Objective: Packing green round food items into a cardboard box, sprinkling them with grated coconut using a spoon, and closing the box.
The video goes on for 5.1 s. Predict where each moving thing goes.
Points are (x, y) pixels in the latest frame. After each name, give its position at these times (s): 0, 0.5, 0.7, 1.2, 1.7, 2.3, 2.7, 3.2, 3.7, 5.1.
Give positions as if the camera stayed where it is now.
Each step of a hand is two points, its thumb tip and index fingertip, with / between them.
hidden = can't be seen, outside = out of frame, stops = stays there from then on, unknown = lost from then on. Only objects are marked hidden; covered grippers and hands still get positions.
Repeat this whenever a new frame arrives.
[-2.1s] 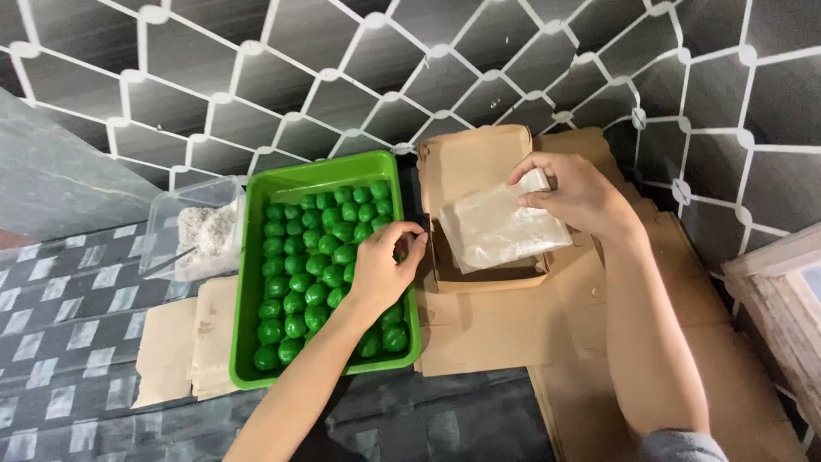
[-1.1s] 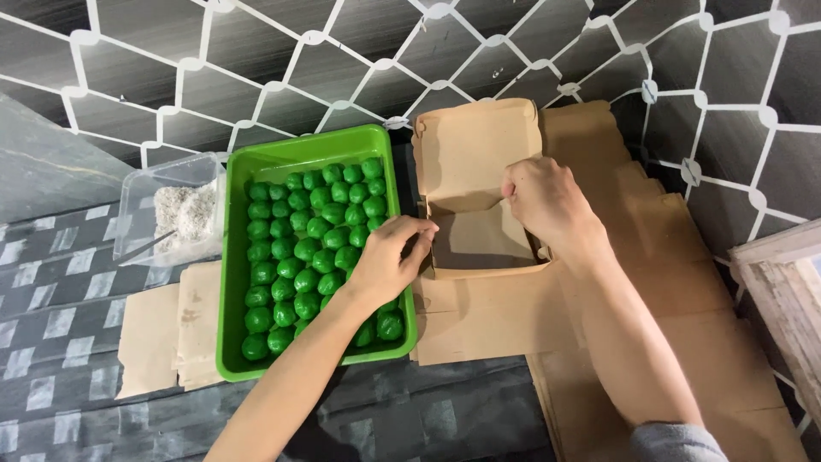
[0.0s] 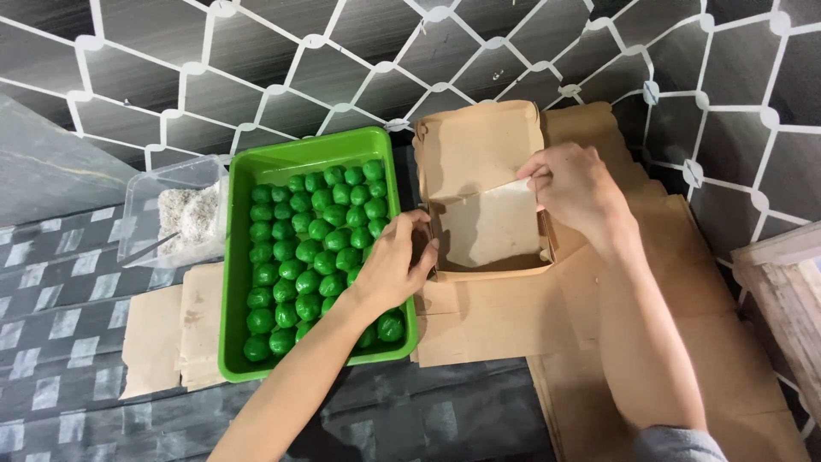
clear plastic liner sheet: (490, 227) (480, 239) (476, 237) (449, 238) (459, 257) stops
green round food ball: (262, 194) (262, 194) (262, 194) (262, 194) (262, 194) (262, 194) (262, 194) (298, 180) (345, 163) (448, 226)
left hand: (435, 244)/(426, 223) (436, 245)/(431, 222) (438, 244)/(433, 224) (439, 245)/(435, 225) (437, 244)/(437, 240) (441, 248)/(437, 226) (356, 197)/(362, 177) (251, 207)/(262, 196) (358, 179)/(340, 152) (434, 212)/(415, 176)
right hand: (541, 181)/(523, 182) (526, 200)/(510, 209) (529, 196)/(520, 210) (462, 257)/(472, 246) (527, 214)/(514, 211) (497, 224)/(494, 228) (577, 149)/(553, 132) (580, 151)/(561, 134) (483, 213)/(453, 187) (472, 235)/(477, 232)

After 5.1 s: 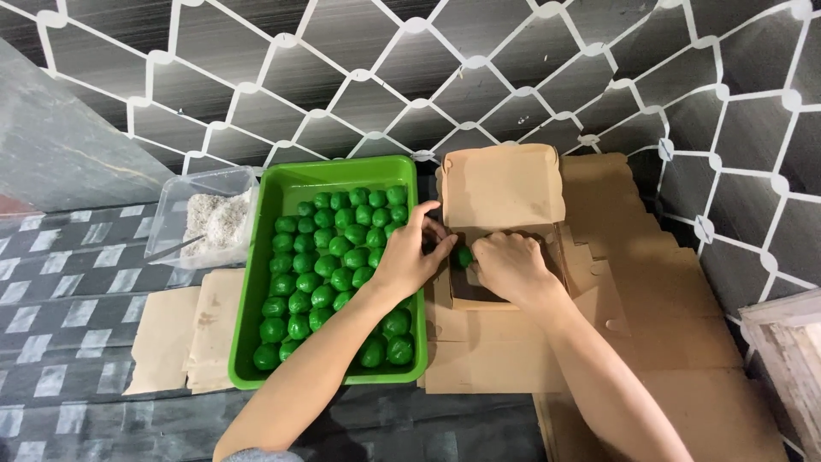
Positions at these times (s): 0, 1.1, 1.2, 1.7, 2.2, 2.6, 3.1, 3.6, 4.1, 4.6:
green round food ball: (305, 208) hidden hidden (371, 198) (475, 246) (485, 255) stops
green round food ball: (322, 200) (322, 200) (322, 200) (322, 200) (322, 200) (322, 200) (322, 200) (322, 200) (358, 200) (402, 199)
left hand: (454, 242)/(438, 206) (321, 231)/(304, 204) (310, 221)/(303, 207) (379, 193)/(370, 175) (444, 239)/(442, 221) (454, 256)/(444, 245) (456, 254)/(448, 247) (412, 211)/(409, 205) (321, 207)/(317, 195) (413, 213)/(398, 186)
right hand: (487, 267)/(491, 265) (503, 266)/(501, 270) (503, 267)/(504, 276) (470, 246)/(454, 217) (476, 258)/(464, 241) (501, 269)/(495, 258) (500, 265)/(504, 261) (513, 261)/(510, 263) (511, 275)/(497, 238) (476, 246)/(459, 207)

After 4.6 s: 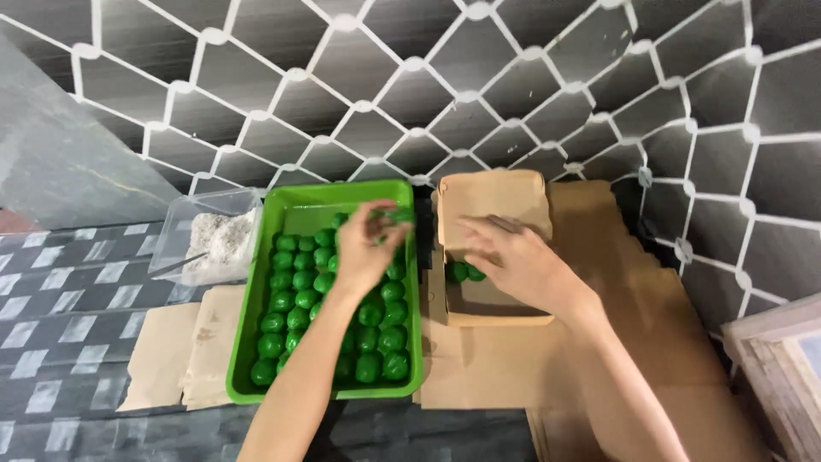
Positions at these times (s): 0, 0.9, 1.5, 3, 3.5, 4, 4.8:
green round food ball: (400, 217) (447, 252) hidden (494, 270) stops
green round food ball: (338, 216) (338, 216) (338, 216) (338, 216) (382, 218) (420, 220) (516, 260)
left hand: (411, 230)/(397, 204) (435, 247)/(430, 239) (452, 270)/(453, 263) (398, 230)/(394, 219) (344, 225)/(326, 216) (416, 240)/(402, 211) (458, 280)/(456, 265)
right hand: (470, 259)/(454, 222) (451, 264)/(439, 246) (511, 277)/(503, 274) (515, 283)/(516, 286) (518, 258)/(523, 255) (464, 257)/(448, 213) (514, 279)/(503, 265)

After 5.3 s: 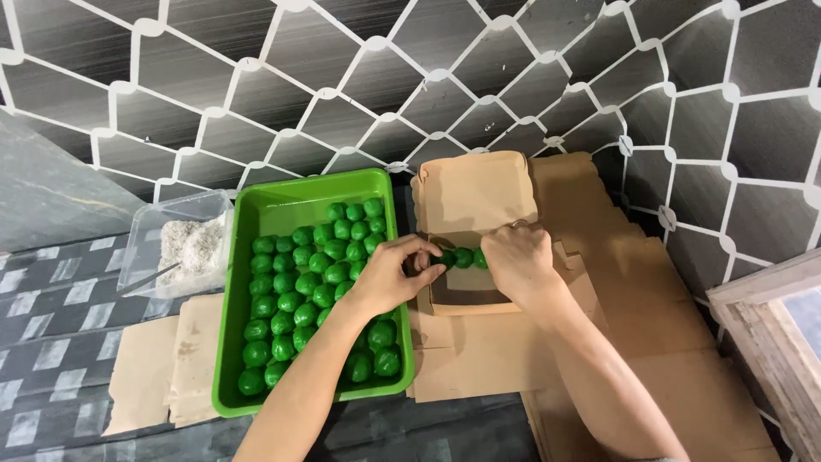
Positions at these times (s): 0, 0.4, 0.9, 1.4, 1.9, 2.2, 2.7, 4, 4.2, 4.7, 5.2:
green round food ball: (336, 212) (336, 212) (336, 212) (336, 212) (336, 212) (336, 212) (336, 212) (390, 225) (424, 245) (449, 280) (446, 281)
left hand: (438, 270)/(440, 258) (439, 271)/(440, 258) (439, 273)/(443, 263) (429, 259)/(441, 256) (420, 260)/(434, 257) (425, 262)/(432, 261) (387, 229)/(388, 218) (390, 244)/(378, 214) (423, 253)/(410, 228) (428, 262)/(425, 254) (428, 266)/(426, 259)
right hand: (512, 263)/(504, 266) (539, 266)/(522, 272) (513, 274)/(502, 276) (522, 260)/(513, 260) (502, 291)/(498, 295) (510, 277)/(503, 284) (539, 220)/(531, 222) (439, 249)/(419, 208) (424, 266)/(406, 231) (458, 292)/(454, 279) (454, 288)/(455, 280)

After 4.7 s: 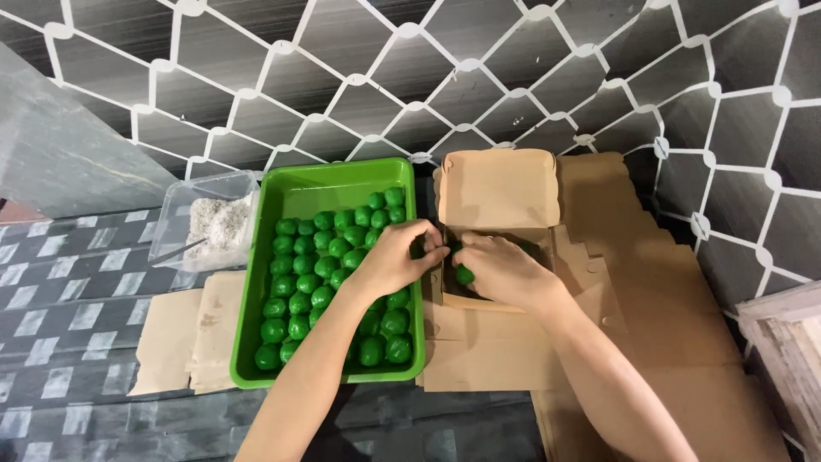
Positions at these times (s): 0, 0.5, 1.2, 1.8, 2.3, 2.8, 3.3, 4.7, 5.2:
green round food ball: (376, 200) (376, 200) (376, 200) (400, 211) (425, 222) (485, 264) (475, 273) stops
left hand: (445, 254)/(442, 245) (444, 258)/(442, 250) (436, 237)/(432, 236) (377, 211)/(370, 196) (427, 238)/(415, 210) (444, 259)/(445, 245) (443, 260)/(444, 250) (394, 209)/(379, 188) (401, 195)/(390, 173)
right hand: (472, 286)/(470, 272) (469, 282)/(471, 274) (478, 265)/(478, 268) (497, 234)/(507, 236) (442, 248)/(423, 209) (490, 276)/(491, 263) (493, 276)/(484, 266) (527, 235)/(529, 234) (507, 237)/(502, 212)

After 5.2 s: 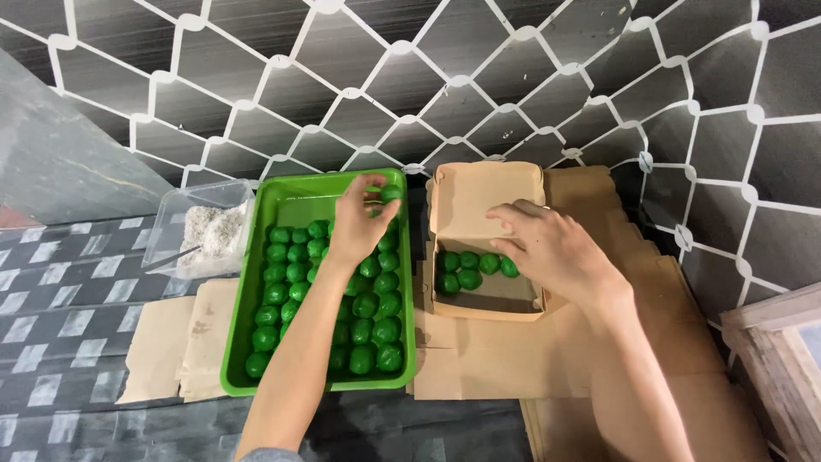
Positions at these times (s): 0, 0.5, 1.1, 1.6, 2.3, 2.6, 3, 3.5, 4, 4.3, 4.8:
green round food ball: (390, 194) (453, 245) (494, 277) stops
green round food ball: (390, 223) (390, 223) (390, 223) (390, 223) (390, 223) (390, 223) (390, 223) hidden hidden hidden (399, 208)
left hand: (395, 205)/(384, 183) (451, 255)/(442, 233) (439, 249)/(437, 234) (436, 251)/(437, 247) (434, 251)/(438, 248) (435, 250)/(437, 247) (435, 252)/(438, 249) (437, 241)/(440, 239) (387, 222)/(377, 215) (394, 224)/(383, 217) (407, 222)/(395, 197)
right hand: (496, 246)/(492, 222) (461, 257)/(441, 231) (507, 291)/(498, 275) (500, 290)/(502, 279) (506, 289)/(504, 282) (504, 296)/(507, 283) (503, 289)/(502, 281) (502, 276)/(494, 280) (506, 241)/(518, 254) (503, 241)/(512, 239) (497, 244)/(497, 226)

